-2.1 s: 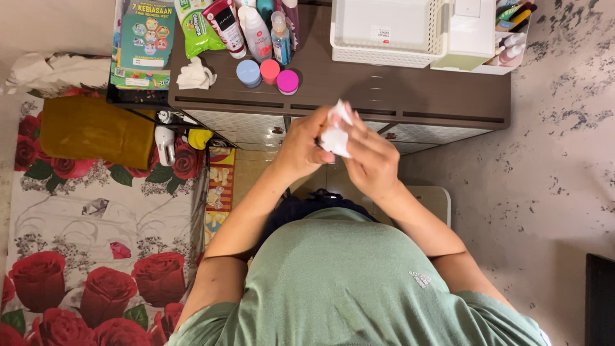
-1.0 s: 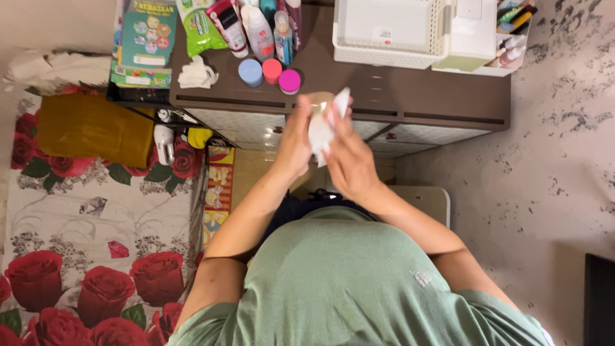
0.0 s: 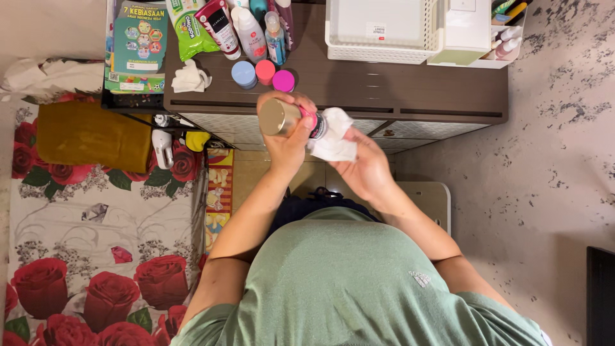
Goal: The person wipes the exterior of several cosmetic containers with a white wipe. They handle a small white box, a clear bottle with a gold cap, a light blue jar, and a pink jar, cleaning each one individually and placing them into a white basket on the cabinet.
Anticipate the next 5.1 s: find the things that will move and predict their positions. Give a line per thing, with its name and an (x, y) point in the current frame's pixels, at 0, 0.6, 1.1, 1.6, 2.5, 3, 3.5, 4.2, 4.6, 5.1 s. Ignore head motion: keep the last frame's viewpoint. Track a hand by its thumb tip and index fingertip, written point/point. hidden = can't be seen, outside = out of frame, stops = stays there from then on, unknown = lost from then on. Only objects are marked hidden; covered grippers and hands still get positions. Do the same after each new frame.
white wipe: (333, 136) (341, 136) (315, 124) (316, 129) (315, 110) (332, 107) (315, 149) (329, 109) (350, 92) (380, 68)
clear bottle with gold cap: (293, 120) (280, 109) (291, 108) (296, 107) (311, 139) (318, 142) (307, 123) (325, 148) (341, 130) (361, 97)
left hand: (313, 117)/(289, 101) (262, 90)/(276, 90) (269, 88)/(291, 95) (272, 86)/(296, 92) (294, 108)/(322, 100) (304, 113)/(320, 105) (290, 110)/(312, 101) (307, 123)/(332, 124) (328, 110)/(345, 114) (358, 73)/(361, 82)
right hand: (348, 135)/(331, 123) (361, 135)/(345, 121) (322, 143)/(316, 130) (334, 143)/(329, 138) (328, 143)/(312, 117) (354, 130)/(338, 113) (338, 166)/(321, 155) (339, 128)/(332, 111) (361, 107)/(351, 101) (384, 82)/(377, 88)

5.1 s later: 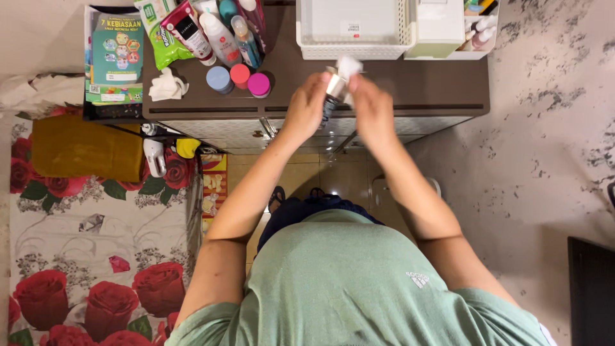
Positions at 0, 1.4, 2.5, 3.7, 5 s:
white wipe: (348, 67) (374, 29) outside (359, 161) (430, 32)
clear bottle with gold cap: (332, 97) (353, 66) (330, 18) (374, 145) outside
left hand: (324, 73)/(331, 82) (345, 34)/(358, 67) outside/(344, 12) (370, 126)/(393, 134) (431, 14)/outside
right hand: (352, 81)/(347, 87) (377, 42)/(378, 31) (357, 6)/(358, 5) (347, 177)/(369, 164) (418, 41)/(423, 32)

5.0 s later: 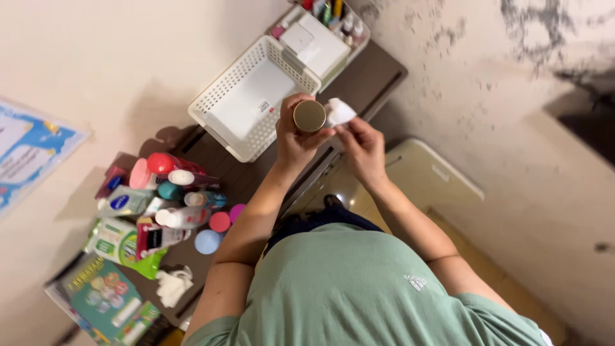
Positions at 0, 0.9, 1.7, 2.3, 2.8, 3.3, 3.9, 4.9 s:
white wipe: (339, 112) (342, 132) (332, 130) (313, 108) (308, 134) (317, 119) (304, 93) (290, 116)
clear bottle with gold cap: (310, 117) (307, 108) (294, 127) (293, 114) (283, 113) (320, 142) (323, 136) hidden
left hand: (338, 129)/(313, 90) (287, 130)/(307, 90) (316, 119)/(298, 110) (277, 123)/(261, 91) (280, 109)/(282, 86) (296, 120)/(317, 103) (298, 112)/(321, 105) (309, 116)/(290, 101)
right hand: (338, 127)/(334, 115) (352, 141)/(345, 133) (335, 135)/(322, 128) (316, 141)/(305, 106) (317, 152)/(304, 129) (323, 131)/(313, 119) (317, 104)/(313, 102) (302, 128)/(290, 106)

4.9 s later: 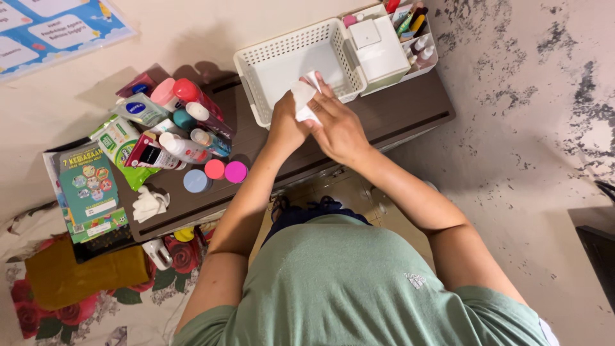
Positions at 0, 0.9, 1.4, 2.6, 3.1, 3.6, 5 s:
white wipe: (305, 99) (322, 141) (373, 100) (415, 38) (424, 34) (328, 95) (288, 132)
clear bottle with gold cap: hidden (289, 102) (353, 88) (401, 19) (394, 22) stops
light blue jar: (196, 181) (196, 181) (196, 181) (196, 181) (196, 181) (196, 181) (230, 165)
left hand: (323, 110)/(314, 87) (254, 79)/(293, 89) (341, 57)/(354, 61) (343, 77)/(345, 74) (328, 83)/(334, 80) (283, 140)/(268, 130) (239, 182)/(215, 164)
right hand: (309, 115)/(310, 90) (329, 144)/(330, 137) (358, 103)/(362, 84) (400, 34)/(413, 24) (412, 31)/(427, 22) (317, 97)/(313, 85) (290, 129)/(286, 113)

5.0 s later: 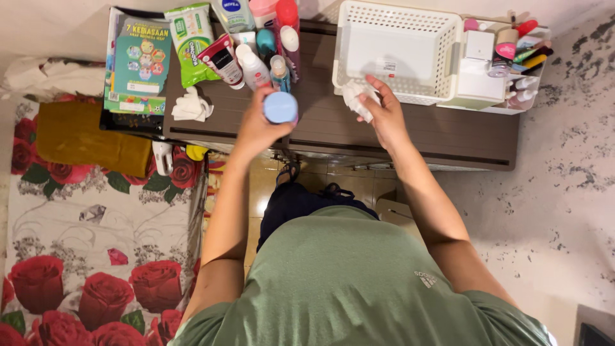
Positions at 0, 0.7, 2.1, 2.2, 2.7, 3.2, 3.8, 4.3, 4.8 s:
white wipe: (358, 99) (412, 107) (435, 85) (443, 87) (474, 86) (481, 75) (476, 83) (485, 99) (419, 94)
light blue jar: (280, 108) (381, 101) (400, 75) (400, 82) (425, 92) (424, 92) (421, 96) (413, 94) (410, 91)
left hand: (291, 125)/(276, 97) (413, 136)/(411, 76) (427, 58)/(429, 43) (431, 68)/(433, 59) (437, 105)/(456, 56) (432, 103)/(457, 60) (437, 107)/(451, 63) (443, 85)/(436, 56) (418, 53)/(445, 71)
right hand: (363, 97)/(365, 79) (411, 131)/(422, 95) (429, 116)/(443, 83) (433, 109)/(444, 77) (482, 101)/(475, 75) (477, 100)/(480, 70) (468, 106)/(476, 75) (503, 114)/(493, 90) (407, 126)/(422, 90)

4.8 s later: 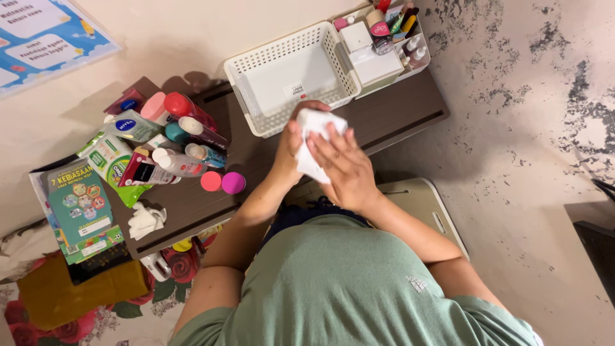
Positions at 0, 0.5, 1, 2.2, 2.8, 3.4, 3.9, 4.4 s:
white wipe: (315, 142) (340, 152) (344, 125) (320, 156) (324, 119) (332, 163) (303, 133) (347, 133)
light blue jar: (314, 131) (309, 132) (322, 130) (320, 131) (323, 152) (303, 129) (317, 141) (331, 154)
left hand: (285, 124)/(325, 113) (275, 126)/(310, 110) (338, 144)/(325, 113) (344, 158)/(302, 98) (339, 165)/(310, 102) (323, 147)/(292, 111) (331, 165)/(314, 124) (338, 169)/(332, 133)
right hand: (322, 171)/(314, 140) (347, 172)/(335, 154) (363, 147)/(350, 122) (334, 176)/(320, 156) (334, 154)/(324, 131) (354, 159)/(335, 159) (319, 153)/(304, 130) (354, 144)/(335, 131)

